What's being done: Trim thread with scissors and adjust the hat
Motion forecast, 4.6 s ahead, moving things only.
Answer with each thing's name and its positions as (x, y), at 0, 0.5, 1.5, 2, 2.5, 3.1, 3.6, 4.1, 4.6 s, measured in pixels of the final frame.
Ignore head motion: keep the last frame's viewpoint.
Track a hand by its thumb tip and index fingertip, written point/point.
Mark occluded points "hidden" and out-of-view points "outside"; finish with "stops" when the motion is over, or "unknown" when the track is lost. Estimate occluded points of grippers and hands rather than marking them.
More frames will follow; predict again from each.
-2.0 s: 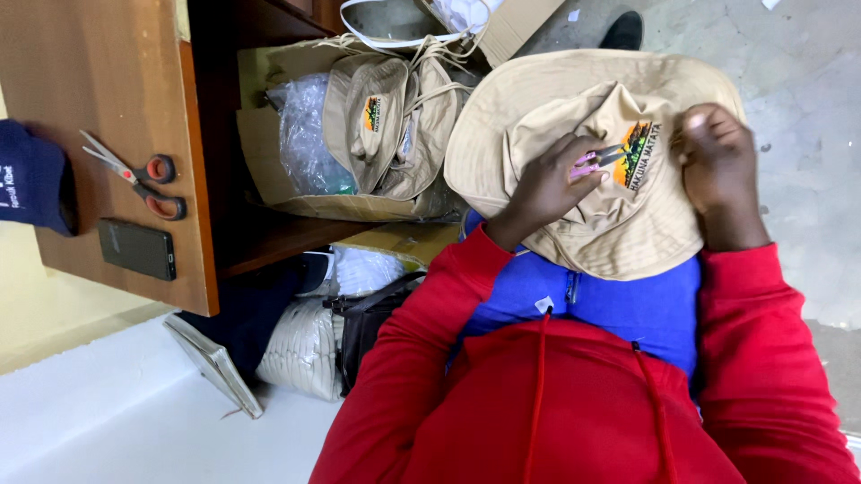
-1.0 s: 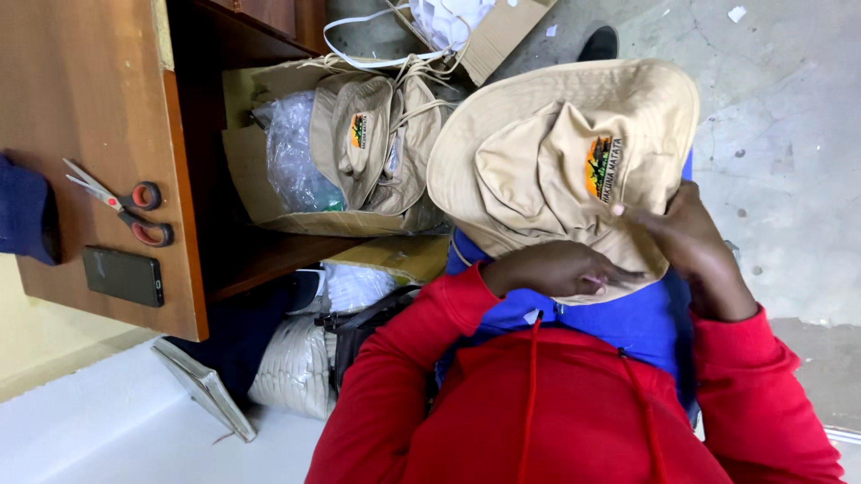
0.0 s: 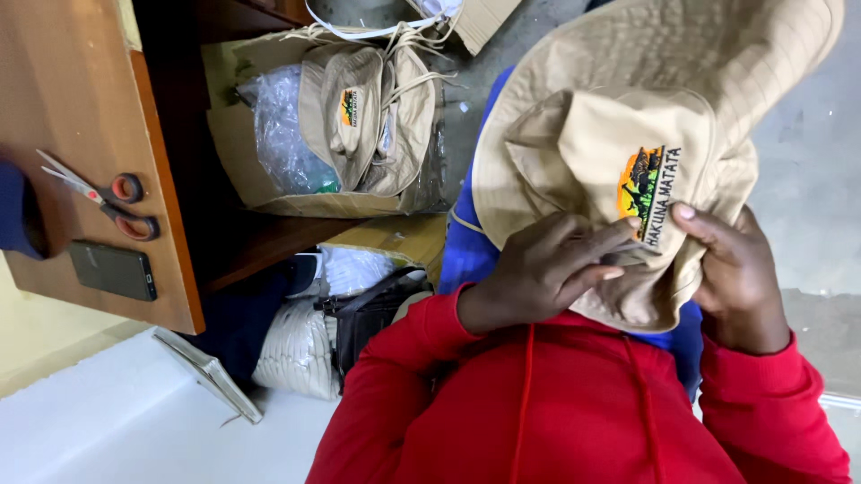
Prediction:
beige embroidered safari hat: (639, 151) (641, 157) (642, 170) (639, 173) (639, 172) (633, 179) stops
small pink thread snips: (592, 258) (609, 267) (615, 277) (613, 278) (613, 279) (614, 279) (600, 263) stops
left hand: (617, 270)/(629, 227) (614, 278)/(624, 246) (617, 283)/(627, 259) (609, 287)/(625, 258) (609, 290)/(621, 258) (605, 283)/(617, 263) (597, 277)/(604, 245) stops
right hand: (676, 211)/(668, 171) (664, 220)/(657, 184) (659, 233)/(649, 191) (655, 229)/(647, 189) (651, 229)/(637, 201) (645, 237)/(635, 201) (652, 242)/(648, 194) (651, 235)/(638, 205) (648, 235)/(636, 205)

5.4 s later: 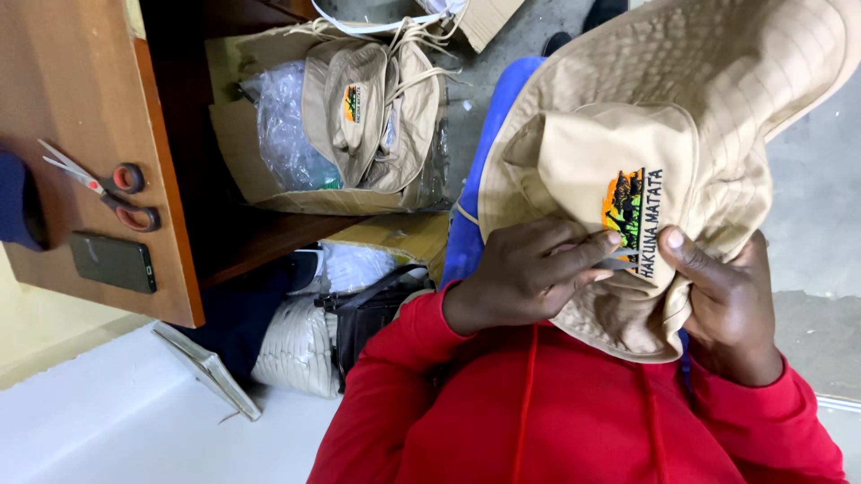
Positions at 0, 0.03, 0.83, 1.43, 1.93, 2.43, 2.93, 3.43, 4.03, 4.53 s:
left hand: (604, 266)/(616, 241) (604, 267)/(616, 240) (579, 251)/(617, 240) (591, 249)/(617, 239) (605, 259)/(611, 228) (610, 262)/(618, 230) (609, 267)/(618, 235) (615, 266)/(620, 233) (601, 252)/(625, 237) (588, 253)/(620, 239)
right hand: (662, 226)/(645, 187) (660, 226)/(644, 187) (662, 224)/(649, 172) (661, 225)/(648, 178) (666, 242)/(659, 183) (654, 267)/(657, 229) (655, 263)/(657, 248) (663, 249)/(660, 249) (658, 250)/(676, 268) (659, 257)/(699, 167)

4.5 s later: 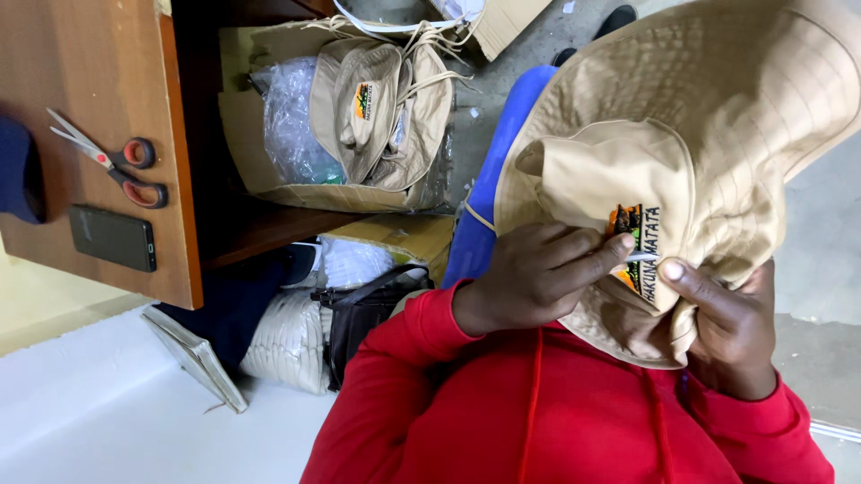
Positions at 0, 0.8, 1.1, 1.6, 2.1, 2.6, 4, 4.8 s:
beige embroidered safari hat: (659, 175) (656, 175) (656, 176) (653, 178) (656, 178) (656, 179) (652, 183) (645, 186)
small pink thread snips: (627, 258) (618, 254) (619, 256) (636, 265) (619, 252) (612, 252) (619, 246) (612, 242)
left hand: (596, 256)/(629, 242) (610, 263)/(625, 234) (612, 269)/(624, 230) (629, 278)/(629, 239) (614, 263)/(618, 231) (605, 263)/(614, 230) (595, 253)/(616, 227) (582, 241)/(613, 226)
right hand: (666, 261)/(706, 179) (663, 274)/(680, 213) (663, 266)/(681, 194) (659, 270)/(653, 227) (665, 270)/(670, 215) (669, 269)/(662, 210) (673, 275)/(656, 208) (687, 274)/(647, 218)

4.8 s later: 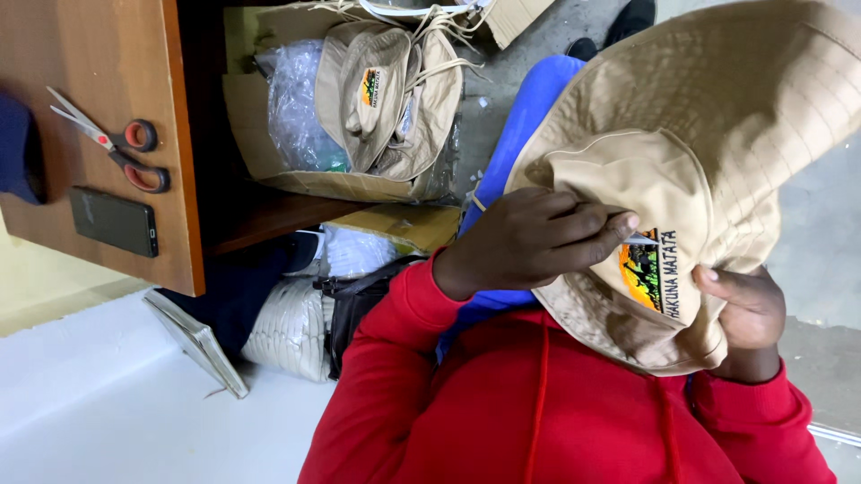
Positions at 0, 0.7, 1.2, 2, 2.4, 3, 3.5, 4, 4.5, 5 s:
left hand: (599, 238)/(633, 223) (605, 238)/(634, 217) (611, 248)/(631, 216) (604, 237)/(636, 213) (606, 234)/(633, 212) (627, 259)/(640, 219) (632, 262)/(644, 221) (627, 269)/(643, 234) (606, 244)/(625, 217) (581, 233)/(625, 222)
right hand: (706, 275)/(666, 215) (688, 284)/(673, 229) (696, 275)/(641, 233) (696, 271)/(644, 234) (698, 273)/(632, 241) (689, 271)/(651, 270) (687, 269)/(672, 205) (681, 280)/(674, 242) (698, 273)/(631, 233) (701, 269)/(628, 242)

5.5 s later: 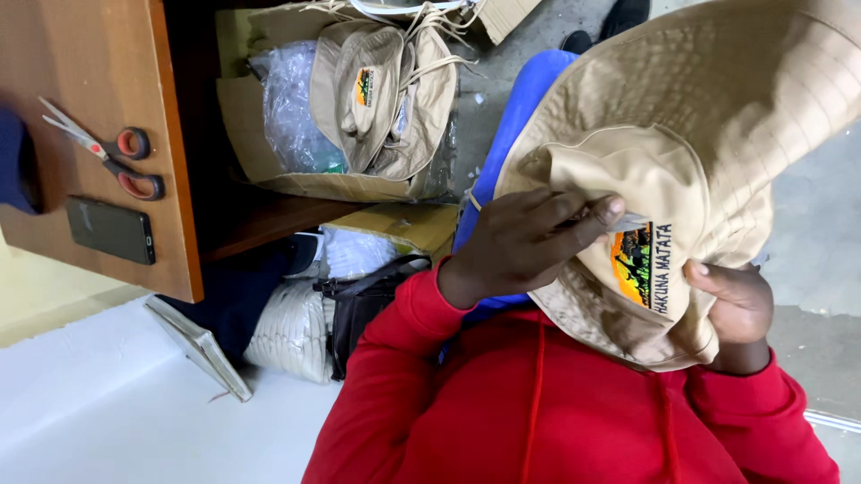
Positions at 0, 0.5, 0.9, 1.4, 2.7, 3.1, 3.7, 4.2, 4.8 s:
small pink thread snips: (619, 223) (612, 236) (615, 228) (617, 230) (634, 254) (632, 257) (627, 260) stops
left hand: (575, 221)/(616, 207) (588, 236)/(615, 217) (592, 232)/(617, 212) (589, 236)/(613, 216) (620, 260)/(635, 233) (610, 259)/(634, 240) stops
right hand: (696, 265)/(624, 230) (697, 263)/(620, 238) (695, 268)/(623, 228) (693, 271)/(651, 275) (707, 245)/(690, 191) (707, 246)/(693, 178) (697, 254)/(683, 191) stops

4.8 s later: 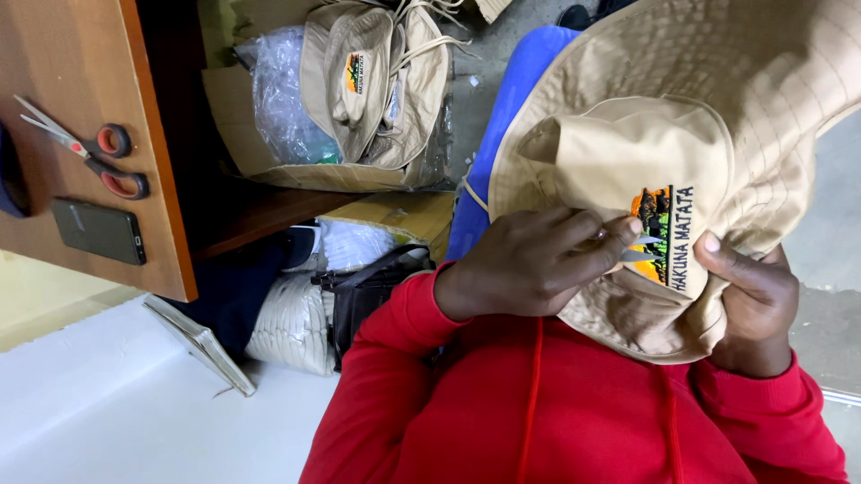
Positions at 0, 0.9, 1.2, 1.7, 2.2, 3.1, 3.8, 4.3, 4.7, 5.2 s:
left hand: (610, 252)/(636, 225) (602, 253)/(635, 232) (612, 260)/(635, 228) (604, 252)/(632, 232) (613, 256)/(633, 225) (628, 247)/(644, 219) (617, 244)/(636, 223) (624, 256)/(636, 221) (625, 259)/(637, 223) (613, 248)/(640, 226)
right hand: (704, 236)/(694, 169) (706, 240)/(686, 182) (704, 241)/(689, 174) (702, 241)/(691, 174) (707, 236)/(693, 163) (708, 235)/(672, 196) (706, 239)/(679, 193) (710, 242)/(677, 201) (709, 246)/(651, 207) (713, 239)/(678, 189)

